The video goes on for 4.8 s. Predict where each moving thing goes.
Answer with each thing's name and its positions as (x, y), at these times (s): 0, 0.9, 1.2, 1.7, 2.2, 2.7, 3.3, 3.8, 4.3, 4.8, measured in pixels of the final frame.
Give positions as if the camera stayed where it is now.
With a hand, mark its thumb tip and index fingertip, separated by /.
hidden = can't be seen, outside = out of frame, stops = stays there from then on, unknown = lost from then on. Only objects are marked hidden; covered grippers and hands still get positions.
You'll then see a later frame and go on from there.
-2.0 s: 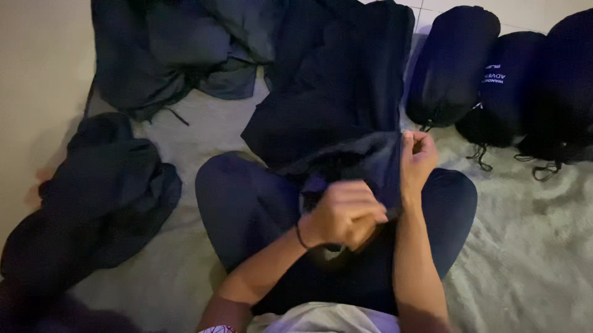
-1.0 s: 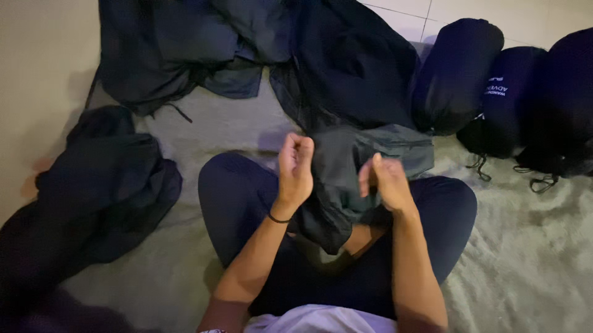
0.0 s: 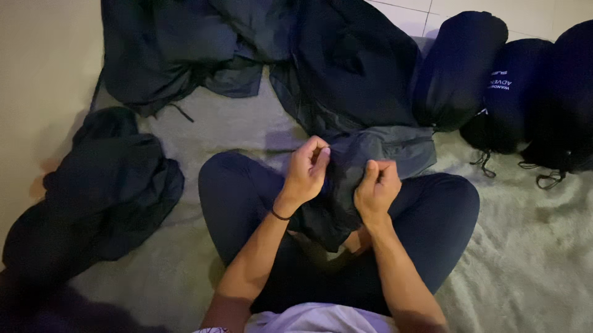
dark navy and gray sleeping bag: (359, 134) (356, 134) (357, 135) (357, 134) (356, 135) (357, 135) (351, 136) stops
left hand: (326, 149)/(329, 155) (323, 149)/(322, 149) (314, 145)/(315, 145) (324, 148)/(320, 170) (331, 150)/(325, 166) (329, 160)/(320, 176) (324, 150)/(308, 164) (318, 144)/(304, 165) (318, 144)/(304, 164) (313, 140)/(305, 162)
right hand: (376, 160)/(371, 169) (340, 182)/(346, 182) (331, 179)/(343, 193) (312, 189)/(326, 193) (328, 176)/(337, 190) (307, 195)/(326, 201) (327, 174)/(331, 198) (316, 192)/(326, 211) (331, 176)/(336, 203) (324, 187)/(336, 211)

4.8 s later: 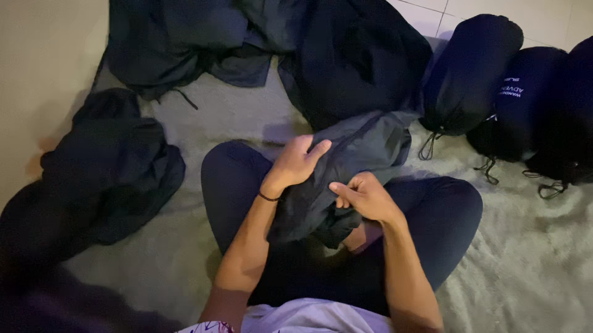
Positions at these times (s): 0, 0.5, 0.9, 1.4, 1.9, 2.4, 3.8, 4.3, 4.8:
left hand: (322, 135)/(311, 157) (324, 155)/(322, 158) (329, 138)/(320, 153) (340, 169)/(321, 177) (345, 147)/(328, 163) (349, 167)/(327, 177) (341, 145)/(333, 154) (353, 144)/(348, 150) (341, 142)/(337, 158)
right hand: (329, 184)/(340, 208) (351, 165)/(353, 190) (342, 172)/(354, 199) (364, 158)/(376, 176) (347, 173)/(362, 186) (365, 153)/(370, 175) (368, 152)/(369, 164) (360, 161)/(357, 166) (396, 141)/(383, 160)

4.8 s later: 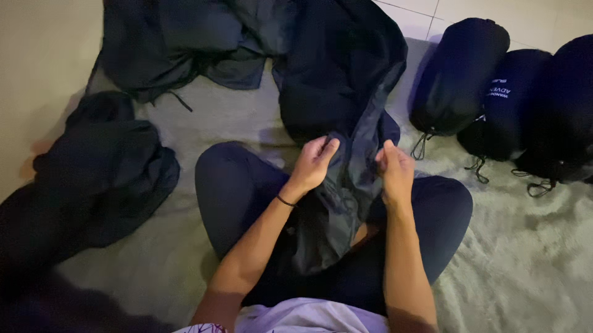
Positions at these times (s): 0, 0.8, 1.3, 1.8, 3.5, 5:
dark navy and gray sleeping bag: (345, 139) (342, 139) (341, 141) (344, 144) (364, 104) (346, 168)
left hand: (336, 143)/(331, 158) (326, 133)/(322, 152) (356, 177)/(352, 150) (357, 182)/(344, 158) (294, 228)/(282, 231) (287, 206)/(272, 213)
right hand: (389, 141)/(377, 160) (369, 149)/(365, 169) (357, 153)/(356, 148) (358, 158)/(363, 154) unknown

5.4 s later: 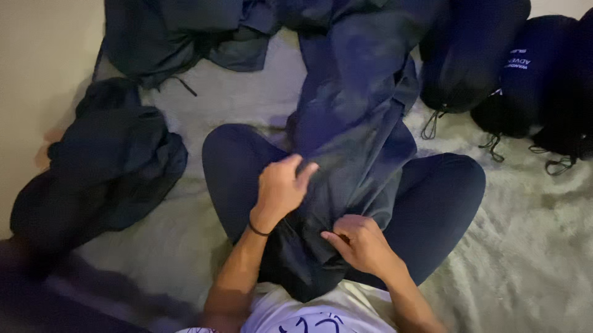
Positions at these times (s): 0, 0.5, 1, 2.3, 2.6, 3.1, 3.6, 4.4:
left hand: (316, 168)/(291, 180) (309, 176)/(305, 186) (304, 173)/(306, 178) (319, 139)/(316, 151) (314, 135)/(310, 150) (318, 130)/(303, 127) (337, 112)/(329, 119) (328, 101)/(314, 118)
right hand: (323, 233)/(348, 243) (338, 193)/(348, 211) (380, 181)/(390, 191) (336, 192)/(342, 208) (332, 162)/(334, 182) (328, 175)/(340, 191) (332, 140)/(343, 157) (322, 166)/(336, 181)

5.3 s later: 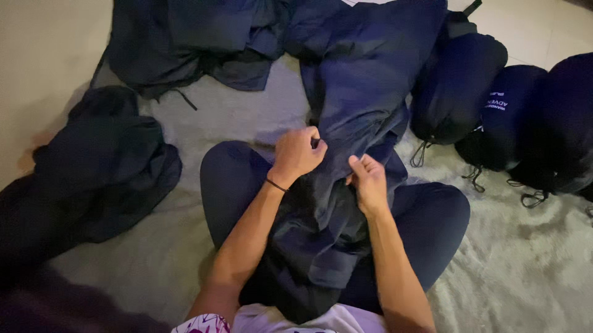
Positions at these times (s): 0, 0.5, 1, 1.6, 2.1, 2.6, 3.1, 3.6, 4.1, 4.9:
left hand: (323, 137)/(311, 146) (324, 126)/(307, 141) (326, 125)/(318, 137) (343, 154)/(328, 161) (335, 139)/(321, 147) (358, 214)/(338, 206) (353, 160)/(336, 169) (332, 135)/(331, 141) (328, 125)/(324, 140) (335, 152)/(332, 156)
right hand: (351, 158)/(352, 169) (330, 167)/(337, 184) (331, 178)/(336, 189) (349, 154)/(346, 159) (327, 168)/(337, 188) (398, 123)/(378, 124) (421, 8)/outside (343, 155)/(340, 156) (346, 165)/(351, 173) (370, 156)/(367, 169)

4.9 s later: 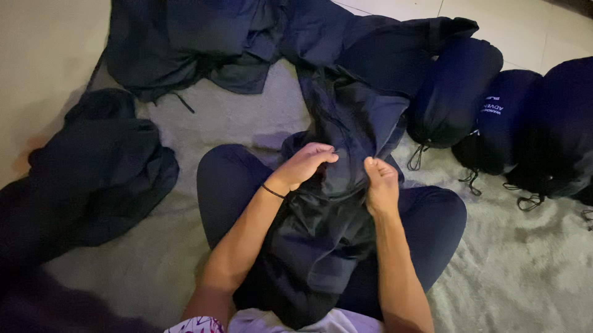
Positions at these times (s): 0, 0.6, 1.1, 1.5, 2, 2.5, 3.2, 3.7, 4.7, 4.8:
left hand: (333, 156)/(330, 160) (341, 148)/(340, 142) (336, 140)/(330, 134) (319, 131)/(321, 128) (344, 150)/(347, 144) (332, 139)/(336, 136) (339, 142)/(336, 123) (328, 133)/(339, 138) (338, 149)/(345, 139) (334, 145)/(339, 134)
right hand: (368, 160)/(365, 173) (349, 164)/(354, 167) (356, 164)/(361, 175) (342, 169)/(352, 184) (368, 159)/(365, 172) (353, 163)/(352, 178) (349, 175)/(361, 186) (386, 157)/(383, 172) (342, 172)/(349, 180) (354, 165)/(358, 176)

